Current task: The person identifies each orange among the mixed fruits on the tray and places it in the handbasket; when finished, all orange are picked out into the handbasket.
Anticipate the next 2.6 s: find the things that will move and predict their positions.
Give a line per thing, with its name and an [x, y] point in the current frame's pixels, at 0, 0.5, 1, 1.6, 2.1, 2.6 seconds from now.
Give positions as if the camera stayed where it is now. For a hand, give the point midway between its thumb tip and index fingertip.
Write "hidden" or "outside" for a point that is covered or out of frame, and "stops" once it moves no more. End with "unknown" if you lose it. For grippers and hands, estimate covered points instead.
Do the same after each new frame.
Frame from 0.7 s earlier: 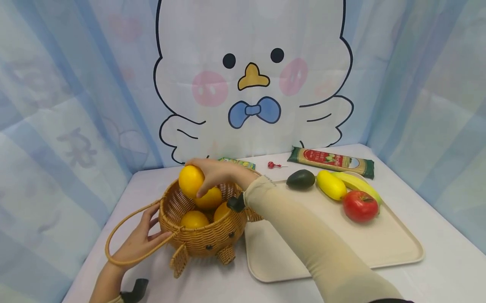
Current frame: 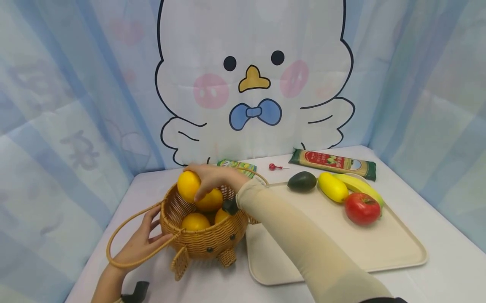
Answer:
orange: [190, 186] [188, 189] [190, 192] [186, 214] stops
right hand: [191, 184] [189, 186] [190, 191] [189, 197] [186, 199] [185, 195]

